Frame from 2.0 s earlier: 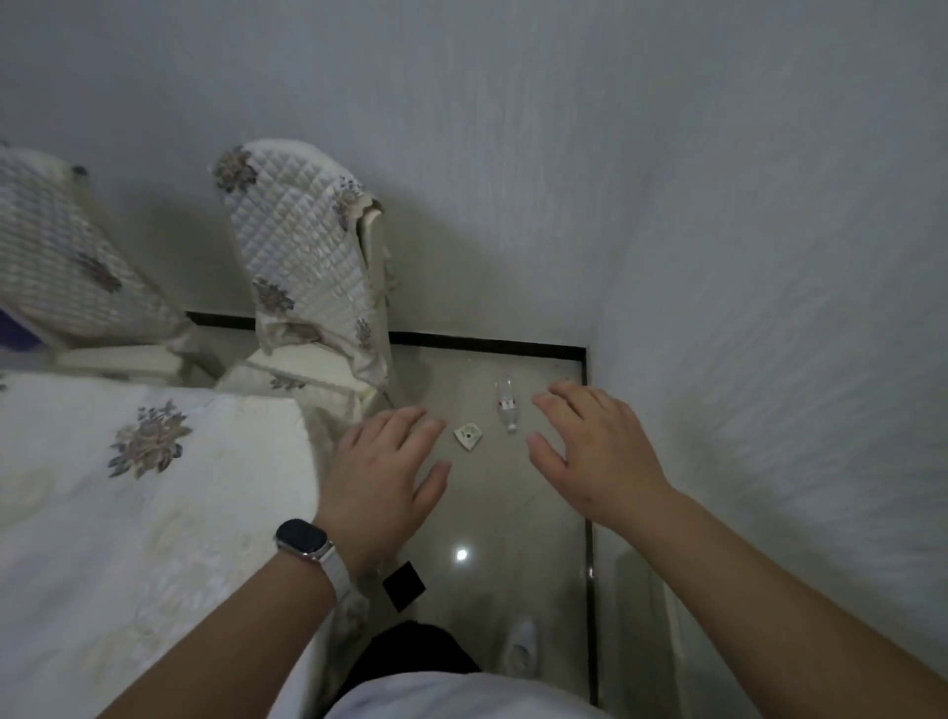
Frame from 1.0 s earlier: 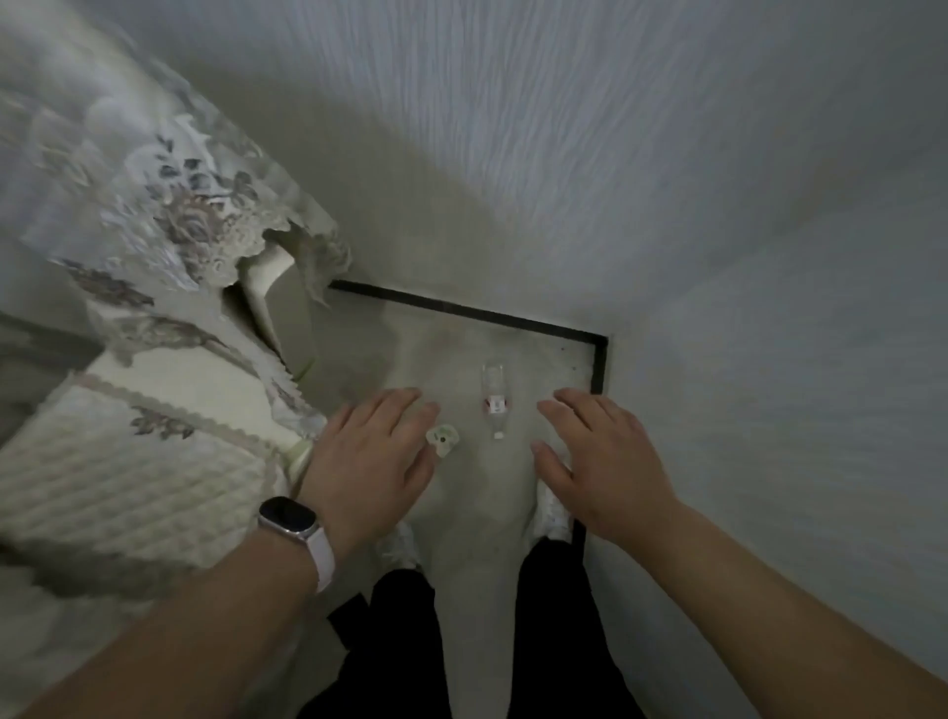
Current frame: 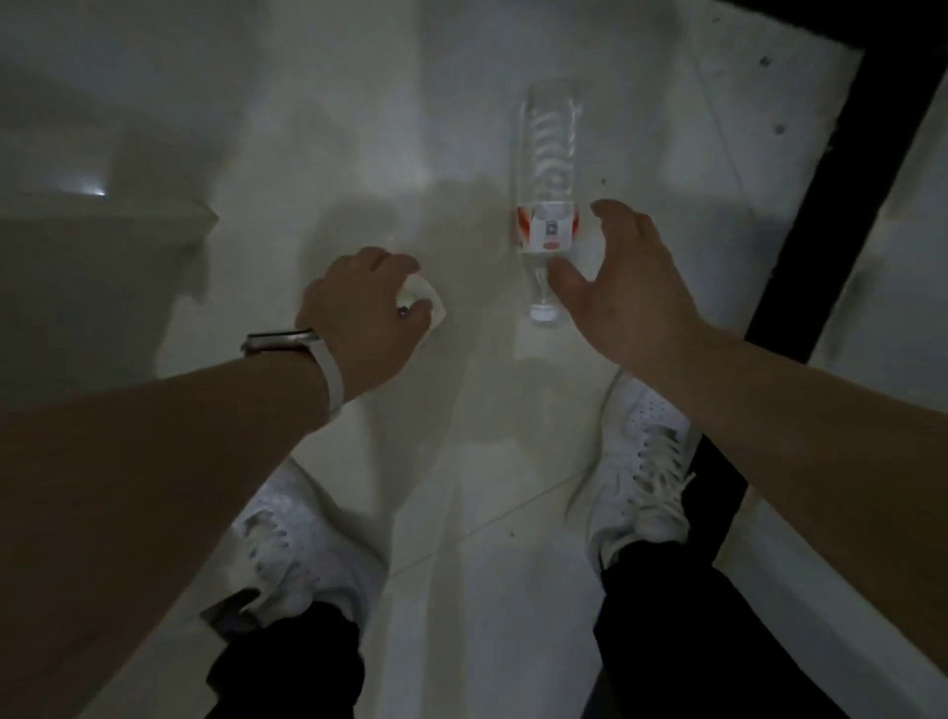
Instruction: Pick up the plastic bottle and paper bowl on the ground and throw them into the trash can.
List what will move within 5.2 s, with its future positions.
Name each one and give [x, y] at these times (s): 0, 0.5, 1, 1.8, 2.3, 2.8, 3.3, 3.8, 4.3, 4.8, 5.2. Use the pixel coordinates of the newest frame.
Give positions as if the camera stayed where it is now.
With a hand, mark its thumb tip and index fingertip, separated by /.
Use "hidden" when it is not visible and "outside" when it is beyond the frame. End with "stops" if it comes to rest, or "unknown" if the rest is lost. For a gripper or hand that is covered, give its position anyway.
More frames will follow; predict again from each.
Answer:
clear plastic bottle: [548, 200] [549, 197] [654, 158] hidden hidden hidden hidden hidden hidden hidden hidden
crumpled white paper bowl: [421, 304] [427, 324] [472, 262] hidden hidden hidden hidden hidden hidden hidden hidden
left hand: [425, 303]/[409, 269] [428, 310]/[411, 288] [461, 233]/[451, 241] unknown
right hand: [553, 261]/[593, 213] [517, 218]/[563, 188] [621, 174]/[676, 129] unknown

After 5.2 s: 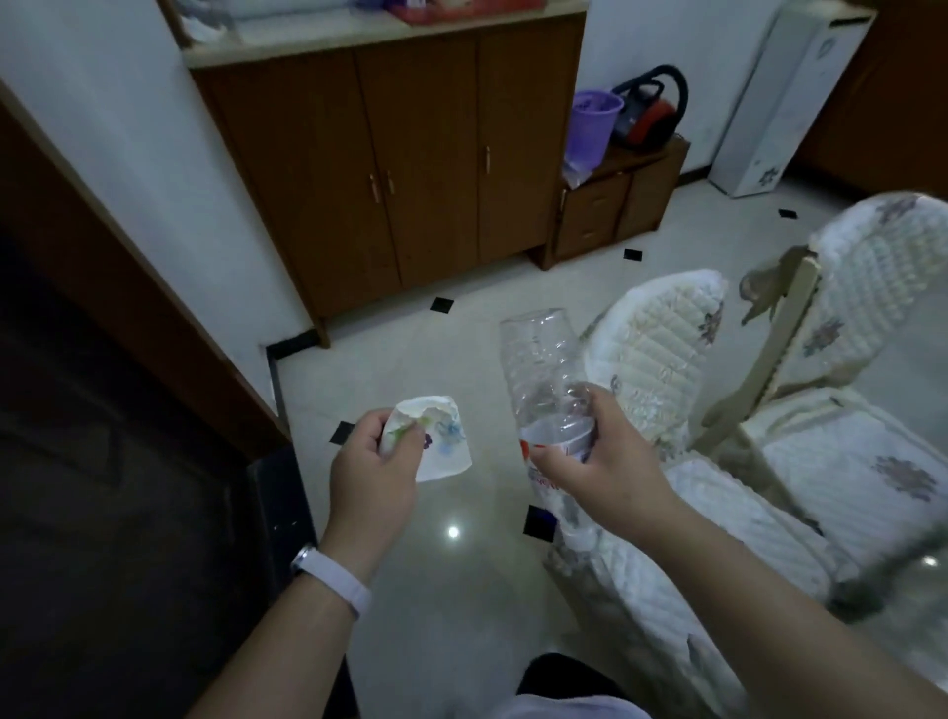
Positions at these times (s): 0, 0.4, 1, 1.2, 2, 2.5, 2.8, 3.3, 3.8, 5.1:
clear plastic bottle: [551, 415] [460, 281] [470, 177] [463, 138] [566, 103] [666, 80] [702, 68] [770, 48] [857, 41] outside
crumpled white paper bowl: [430, 437] [384, 323] [403, 195] [406, 159] [517, 106] [609, 76] [651, 61] [729, 45] [817, 36] outside
left hand: [414, 426]/[420, 424] [373, 317]/[379, 315] [396, 189]/[400, 187] [402, 154]/[404, 152] [514, 101]/[516, 100] [608, 73]/[609, 69] [651, 56]/[651, 60] [730, 42]/[729, 42] [818, 33]/[818, 30] outside
right hand: [534, 449]/[554, 391] [447, 300]/[463, 268] [454, 183]/[479, 170] [448, 145]/[471, 133] [553, 103]/[577, 102] [652, 78]/[678, 77] [688, 64]/[715, 69] [758, 47]/[785, 46] [848, 34]/[873, 44] outside

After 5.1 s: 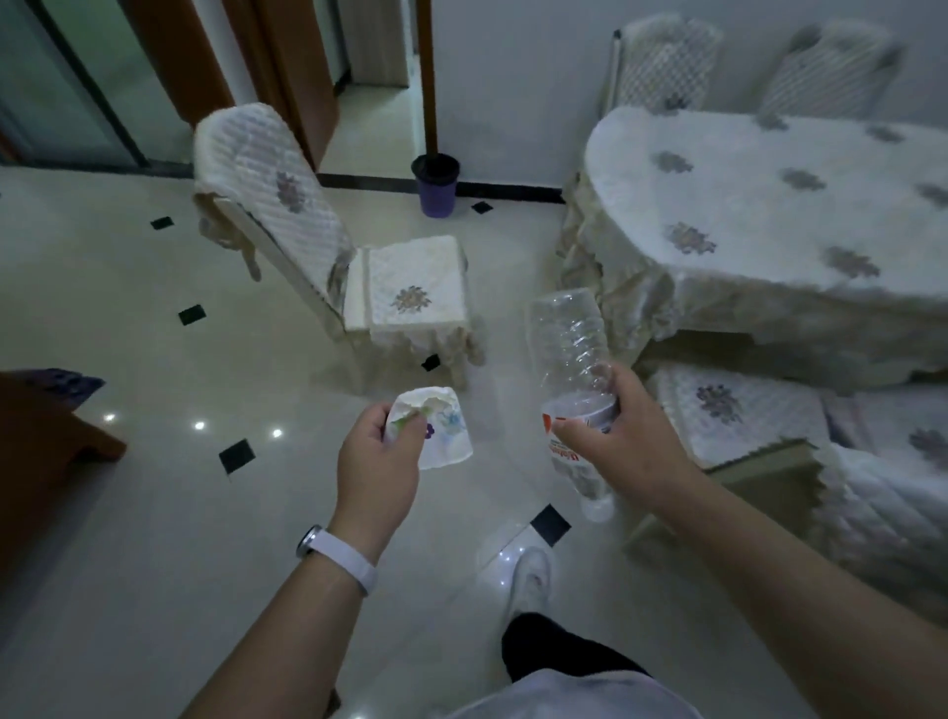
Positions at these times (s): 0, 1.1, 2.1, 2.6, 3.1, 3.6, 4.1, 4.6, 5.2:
clear plastic bottle: [575, 397] [582, 141] [625, 73] [615, 54] outside [475, 2] outside [449, 18] [445, 109]
crumpled white paper bowl: [431, 426] [489, 172] [555, 99] [550, 77] [480, 38] [432, 47] [420, 38] [424, 57] [425, 137]
left hand: [416, 418]/[423, 423] [483, 146]/[486, 150] [555, 75]/[556, 79] [550, 55]/[553, 56] [476, 18]/[479, 19] [427, 28]/[430, 30] [415, 16]/[418, 17] [421, 36]/[422, 35] [424, 121]/[424, 121]
right hand: [554, 422]/[574, 379] [566, 150]/[588, 133] [614, 81]/[635, 73] [603, 60]/[621, 55] [518, 6]/outside [470, 10]/outside [453, 4]/outside [442, 26]/[451, 23] [441, 114]/[450, 115]

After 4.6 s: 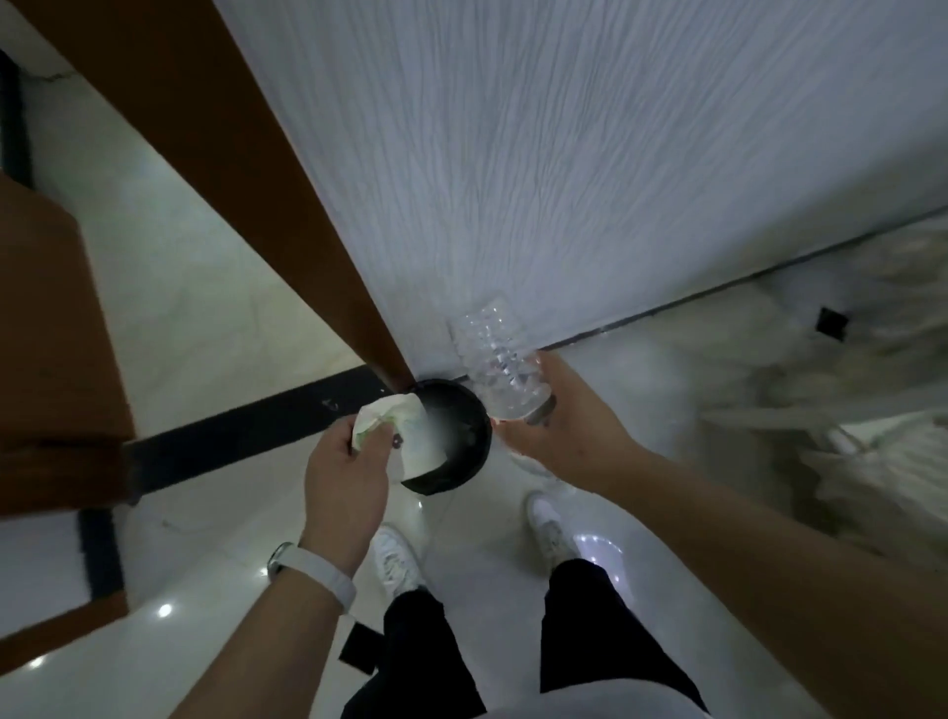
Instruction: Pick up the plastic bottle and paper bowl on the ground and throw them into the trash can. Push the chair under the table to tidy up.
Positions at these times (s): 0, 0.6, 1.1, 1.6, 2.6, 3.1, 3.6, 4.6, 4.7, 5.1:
clear plastic bottle: [507, 378] [466, 422] [445, 432] [434, 425] [434, 425] hidden hidden hidden hidden hidden
crumpled white paper bowl: [400, 434] [408, 438] [418, 445] [429, 452] [429, 452] hidden hidden hidden hidden hidden
chair with quilted cream cover: [881, 460] [881, 460] [881, 460] [881, 460] [881, 460] [881, 460] [881, 460] [881, 460] [881, 460] outside
left hand: [381, 421]/[387, 431] [399, 428]/[402, 431] [411, 442]/[412, 436] [419, 443]/[418, 430] [662, 422]/[679, 364] outside outside outside outside outside
right hand: [489, 420]/[505, 371] [459, 436]/[476, 417] [444, 433]/[461, 424] [459, 441]/[467, 435] [782, 501]/[803, 453] outside outside outside outside outside

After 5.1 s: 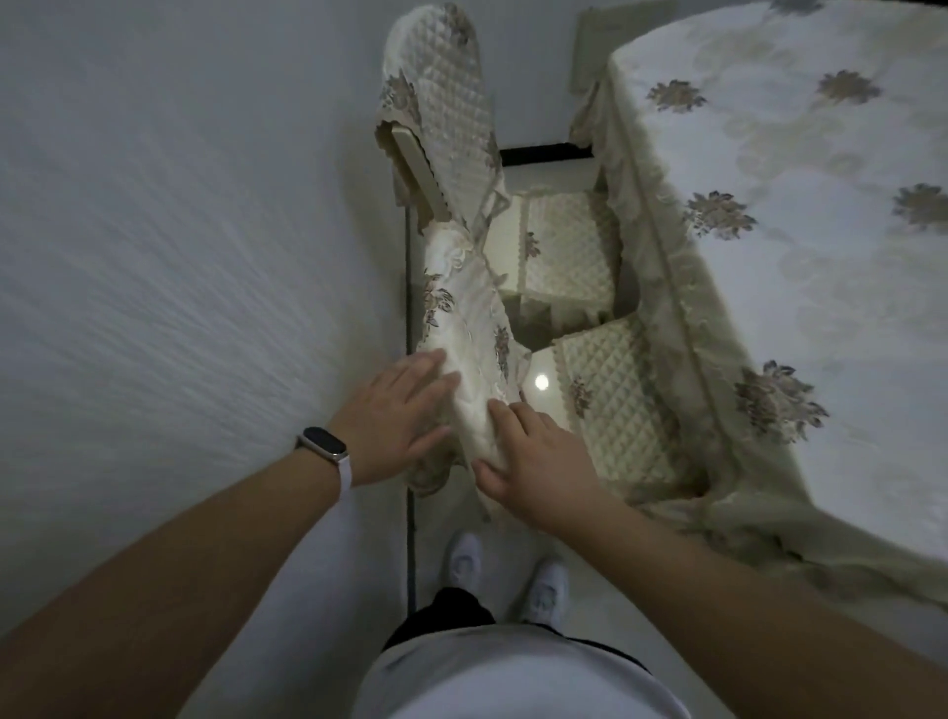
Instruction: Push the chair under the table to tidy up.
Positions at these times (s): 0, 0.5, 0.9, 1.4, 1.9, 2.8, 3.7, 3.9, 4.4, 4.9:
chair with quilted cream cover: [496, 371] [504, 373] [531, 357] [626, 320] [709, 325] [663, 303] [648, 284] [652, 299] [659, 312] [673, 298]
left hand: [452, 424]/[452, 373] [459, 403]/[471, 344] [517, 350]/[519, 310] [691, 289]/[683, 255] [786, 208]/[797, 192] [685, 178]/[688, 173] [659, 185]/[671, 170] [654, 218]/[662, 197] [653, 249]/[665, 231] [671, 251]/[686, 232]
right hand: [478, 468]/[495, 413] [471, 447]/[488, 403] [524, 401]/[541, 355] [695, 339]/[721, 291] [799, 267]/[837, 259] [707, 228]/[759, 257] [679, 238]/[716, 259] [688, 269]/[724, 284] [684, 308]/[718, 325] [692, 307]/[725, 322]

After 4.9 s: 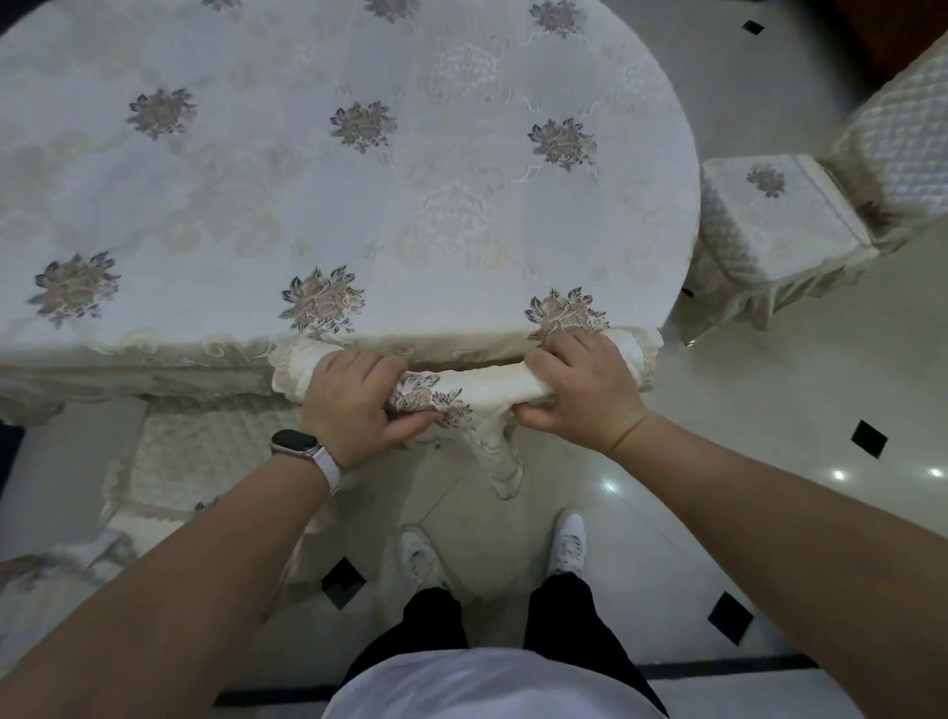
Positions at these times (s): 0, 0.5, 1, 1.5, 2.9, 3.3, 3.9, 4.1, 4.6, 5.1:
chair with quilted cream cover: [467, 397] [454, 384] [459, 397] [489, 427] hidden hidden hidden hidden hidden hidden
chair with quilted cream cover: [118, 526] [118, 526] [118, 526] [118, 526] [118, 526] outside outside outside [1, 608] [10, 576]
left hand: [437, 400]/[397, 369] [415, 373]/[383, 346] [394, 398]/[380, 359] [280, 522]/[238, 488] outside outside outside outside outside outside
right hand: [518, 395]/[540, 366] [490, 382]/[516, 355] [490, 395]/[489, 355] [403, 442]/[368, 389] outside outside outside outside outside outside

